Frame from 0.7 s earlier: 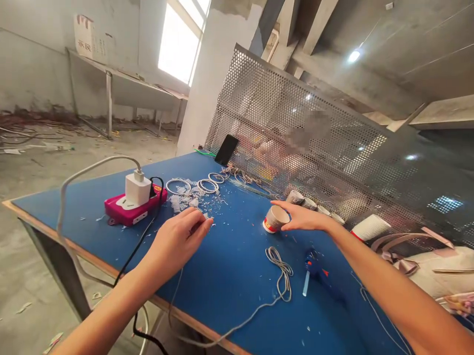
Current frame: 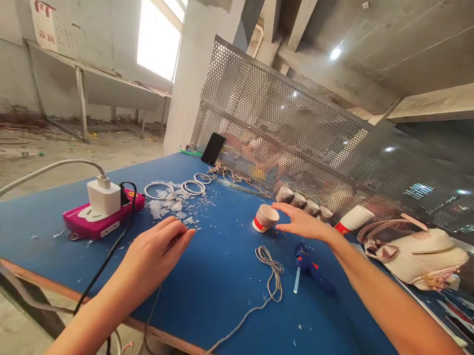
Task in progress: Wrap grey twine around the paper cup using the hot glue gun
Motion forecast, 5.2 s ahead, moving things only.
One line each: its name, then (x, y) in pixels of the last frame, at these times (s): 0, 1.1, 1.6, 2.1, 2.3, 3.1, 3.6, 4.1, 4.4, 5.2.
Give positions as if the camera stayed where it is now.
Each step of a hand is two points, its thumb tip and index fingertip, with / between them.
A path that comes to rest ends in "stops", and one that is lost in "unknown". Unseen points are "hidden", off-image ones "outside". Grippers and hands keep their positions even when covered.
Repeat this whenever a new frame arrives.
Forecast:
long grey twine: (272, 273) (272, 273) (268, 274) (282, 242) (319, 213) (335, 236) (318, 232) (328, 238) (350, 240) (345, 239)
left hand: (194, 232)/(181, 249) (196, 231)/(179, 247) (199, 235)/(190, 240) (246, 301)/(241, 308) (259, 266)/(248, 273) (303, 211)/(300, 209) (301, 206)/(300, 205) (304, 215)/(303, 218) (308, 219)/(309, 222) (304, 211)/(297, 215)
right hand: (276, 227)/(267, 207) (290, 222)/(283, 215) (269, 271)/(258, 267) (284, 228)/(284, 227) (324, 196)/(315, 192) (326, 206)/(324, 203) (308, 206)/(304, 204) (309, 207)/(305, 201) (297, 217)/(290, 210) (290, 211)/(286, 211)

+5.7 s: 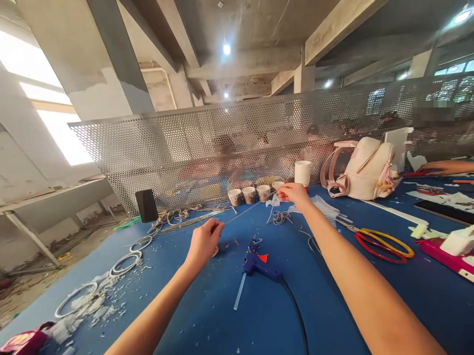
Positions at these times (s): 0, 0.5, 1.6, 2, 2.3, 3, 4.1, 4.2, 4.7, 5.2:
red and white paper cup partly wrapped in twine: (213, 248) (213, 248) (213, 248) (213, 248) (223, 251) (245, 269) (245, 274) (246, 273) (246, 276) (249, 288)
long grey twine: (276, 215) (292, 228) (299, 229) stops
left hand: (224, 224)/(222, 234) (276, 271)/(273, 280) (256, 303)/(247, 316) (210, 247)/(212, 240) (210, 247)/(215, 249) (242, 269)/(244, 269) (248, 289)/(248, 281) (248, 294)/(251, 277) (254, 288)/(257, 285) (257, 300)/(259, 296)

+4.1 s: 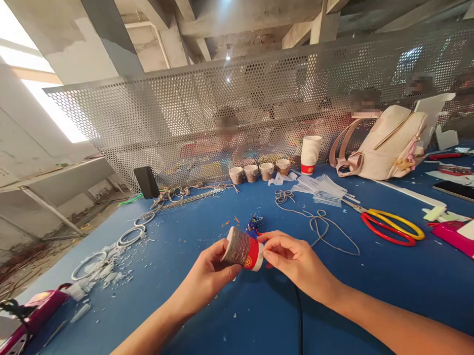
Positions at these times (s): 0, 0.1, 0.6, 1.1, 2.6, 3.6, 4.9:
red and white paper cup partly wrapped in twine: (243, 249) (243, 248) (243, 251) (246, 264) (221, 240) (227, 247) (229, 249)
blue hot glue gun: (253, 228) (253, 228) (253, 228) (253, 228) (274, 195) (259, 259) (260, 267)
left hand: (243, 266)/(244, 258) (244, 270)/(248, 255) (250, 265)/(253, 262) (252, 276)/(255, 273) (224, 244)/(225, 246) (233, 258)/(242, 249) (230, 262)/(242, 252)
right hand: (265, 253)/(264, 262) (264, 254)/(264, 263) (265, 261)/(259, 268) (258, 267)/(253, 274) (276, 206)/(266, 199) (265, 270)/(270, 275) (265, 272)/(274, 279)

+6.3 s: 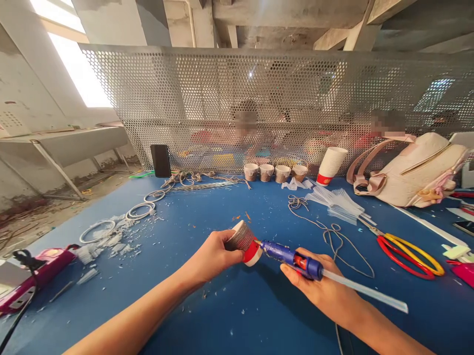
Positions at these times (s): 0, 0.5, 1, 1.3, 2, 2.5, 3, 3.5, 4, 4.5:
red and white paper cup partly wrapped in twine: (244, 244) (228, 219) (219, 219) (224, 221) (230, 230) (234, 234) (239, 238) (250, 246) (251, 248) (251, 262)
long grey twine: (312, 222) (312, 222) (312, 222) (312, 222) (312, 222) (320, 248) (316, 242) (312, 235) stops
blue hot glue gun: (290, 258) (270, 226) (261, 224) (271, 213) (272, 224) stops
left hand: (244, 256)/(254, 253) (230, 229)/(233, 227) (221, 231)/(218, 231) (226, 231)/(217, 238) (234, 244)/(227, 238) unknown
right hand: (284, 263)/(291, 277) (268, 237)/(267, 239) (255, 234)/(261, 234) (265, 218)/(265, 220) (314, 223)/(309, 219) outside unknown

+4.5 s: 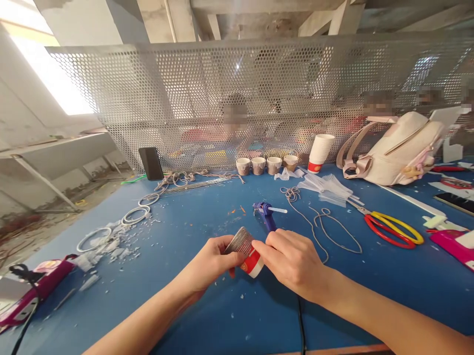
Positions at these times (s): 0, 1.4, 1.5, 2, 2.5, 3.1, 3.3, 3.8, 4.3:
left hand: (248, 258)/(250, 260) (245, 262)/(247, 262) (245, 262)/(248, 263) (250, 266)/(251, 265) (250, 264)/(251, 266) (248, 262)/(248, 261) (246, 264)/(246, 263) (239, 265)/(238, 264) (242, 262)/(241, 260)
right hand: (265, 244)/(256, 247) (258, 255)/(252, 253) (256, 254)/(252, 256) (258, 253)/(258, 263) (257, 255)/(258, 263) (259, 254)/(253, 262) (259, 256)/(250, 262) (257, 262)/(248, 264) (255, 258)/(245, 260)

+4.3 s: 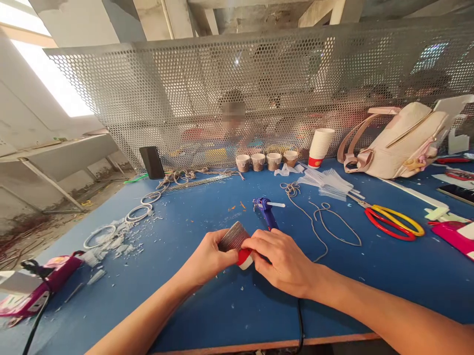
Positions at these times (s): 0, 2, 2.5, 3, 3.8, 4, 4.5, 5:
red and white paper cup partly wrapped in twine: (237, 245) hidden hidden hidden (229, 236) (229, 236) (227, 232) (222, 227)
long grey twine: (308, 215) (307, 204) stops
blue hot glue gun: (265, 212) (265, 212) (265, 212) (265, 212) (265, 212) (265, 209) (272, 208) (263, 232)
short piece of grey twine: (338, 225) (330, 159) (281, 150) (265, 171) stops
right hand: (254, 251)/(244, 253) (327, 150)/(332, 152) (281, 128)/(281, 128) (270, 153)/(271, 152) (276, 223)/(274, 219) (261, 221)/(266, 216) (268, 224)/(263, 225) (258, 246)/(261, 254)

